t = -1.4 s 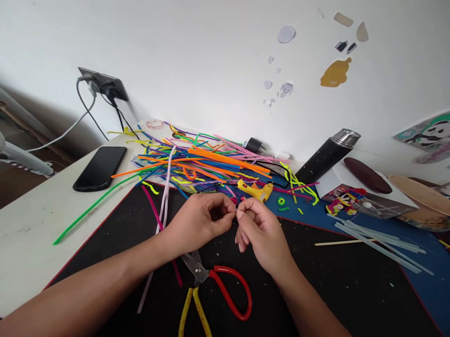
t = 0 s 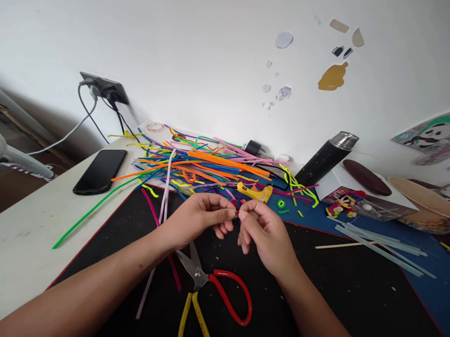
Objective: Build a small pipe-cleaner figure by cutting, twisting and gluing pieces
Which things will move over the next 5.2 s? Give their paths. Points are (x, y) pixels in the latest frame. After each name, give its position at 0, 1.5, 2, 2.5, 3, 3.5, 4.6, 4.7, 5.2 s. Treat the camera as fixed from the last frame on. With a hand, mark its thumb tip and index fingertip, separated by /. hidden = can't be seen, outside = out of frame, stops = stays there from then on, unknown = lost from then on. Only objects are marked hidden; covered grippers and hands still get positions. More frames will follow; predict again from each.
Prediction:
left hand: (245, 214)/(235, 219) (244, 216)/(235, 218) (242, 206)/(233, 214) (246, 223)/(234, 218) (243, 216)/(231, 216) (239, 207)/(228, 211) (242, 208)/(230, 212) (242, 208)/(231, 212) (245, 215)/(235, 219)
right hand: (237, 209)/(241, 219) (236, 210)/(240, 220) (239, 208)/(242, 218) (236, 212)/(239, 222) (239, 209)/(240, 219) (258, 203)/(279, 221) (242, 208)/(241, 216) (240, 209)/(240, 217) (239, 211)/(238, 220)

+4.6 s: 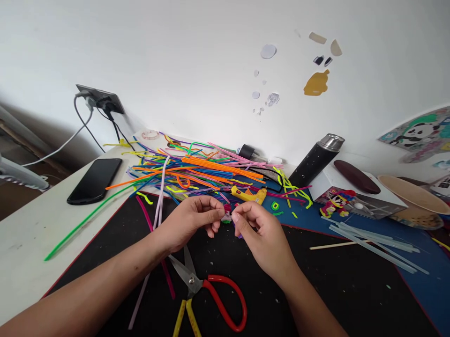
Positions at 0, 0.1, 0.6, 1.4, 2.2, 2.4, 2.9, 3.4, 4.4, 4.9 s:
left hand: (232, 212)/(223, 216) (232, 212)/(224, 216) (236, 218)/(227, 222) (234, 215)/(224, 217) (236, 217)/(229, 226) (235, 216)/(226, 220) (231, 222)/(225, 222) (231, 225)/(224, 225) (234, 220)/(223, 221) (227, 205)/(206, 217)
right hand: (233, 212)/(234, 219) (232, 213)/(232, 220) (231, 215)/(230, 224) (229, 214)/(230, 220) (232, 218)/(232, 222) (231, 221)/(232, 225) (230, 224)/(229, 226) (229, 224)/(228, 227) (228, 220)/(228, 225) (234, 215)/(236, 221)

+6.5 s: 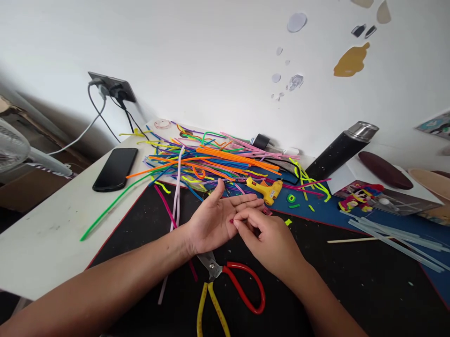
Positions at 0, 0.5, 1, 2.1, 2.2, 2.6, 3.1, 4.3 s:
tiny dark red pipe-cleaner piece: (233, 221) (227, 212) (224, 209) (231, 219) (232, 219) (235, 219) (246, 208) (242, 210)
left hand: (223, 178)/(260, 198) (216, 168)/(256, 186) (213, 165)/(254, 181) (224, 173)/(261, 191) (224, 173)/(261, 191) (228, 173)/(256, 190) (236, 188)/(231, 177) (245, 211)/(239, 213)
right hand: (239, 221)/(235, 227) (244, 216)/(237, 216) (244, 216)/(237, 216) (238, 221)/(234, 223) (238, 222)/(234, 224) (243, 218)/(239, 223) (253, 210)/(249, 214) (249, 213)/(245, 216)

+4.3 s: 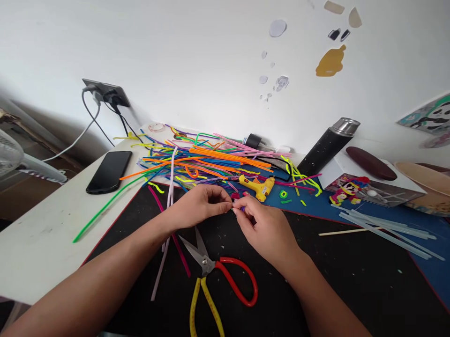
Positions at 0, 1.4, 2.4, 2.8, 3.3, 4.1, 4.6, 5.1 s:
yellow hot glue gun: (259, 186) (246, 181) (261, 182) (253, 178) (241, 191) (228, 168) (251, 193) (286, 187)
left hand: (235, 205)/(230, 208) (216, 168)/(210, 178) (236, 216)/(233, 219) (228, 197)/(227, 202) (229, 190)/(226, 191) (230, 186)/(221, 189) (243, 211)/(236, 211) (225, 183)/(220, 190)
right hand: (240, 208)/(236, 211) (245, 186)/(249, 183) (256, 178)/(267, 185) (256, 163)/(268, 173) (236, 216)/(236, 204) (249, 208)/(253, 191) (230, 207)/(235, 190) (273, 193)/(270, 186)

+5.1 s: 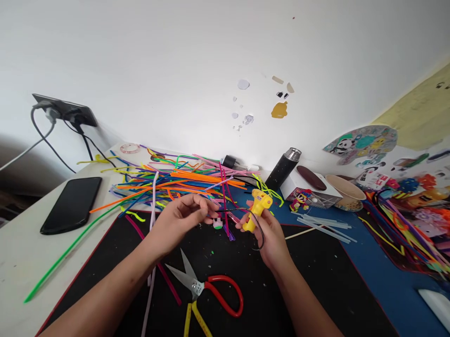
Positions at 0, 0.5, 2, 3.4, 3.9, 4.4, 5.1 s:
yellow hot glue gun: (258, 206) (254, 214) (281, 193) (240, 214) (242, 211) stops
left hand: (214, 211)/(208, 215) (208, 202)/(204, 201) (217, 264)/(223, 273) (228, 223)/(222, 218) (226, 222)/(221, 225) stops
right hand: (250, 212)/(246, 205) (247, 227)/(250, 216) (271, 194)/(262, 188) (224, 221)/(224, 224) (227, 218)/(228, 222) stops

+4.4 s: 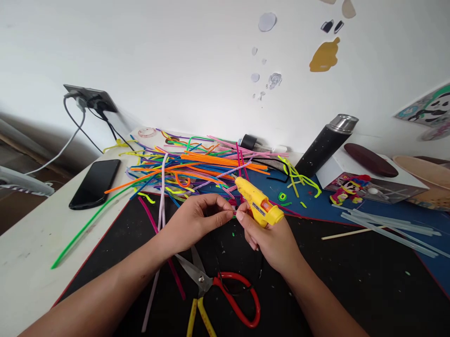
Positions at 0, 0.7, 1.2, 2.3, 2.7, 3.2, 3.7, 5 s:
yellow hot glue gun: (259, 201) (261, 199) (261, 201) (274, 189) (267, 193) (268, 203) (269, 218) (270, 219)
left hand: (236, 213)/(231, 217) (237, 212)/(228, 216) (234, 208)/(227, 213) (229, 205)/(223, 210) (225, 202)/(220, 206) (224, 199)/(218, 203) (225, 198)/(218, 203) (227, 201)/(220, 206)
right hand: (236, 210)/(240, 215) (238, 207)/(242, 213) (239, 206)/(235, 207) (255, 190)/(250, 194) (252, 194)/(242, 198) (260, 205)/(249, 220) (257, 225)/(248, 223) (262, 224)/(262, 250)

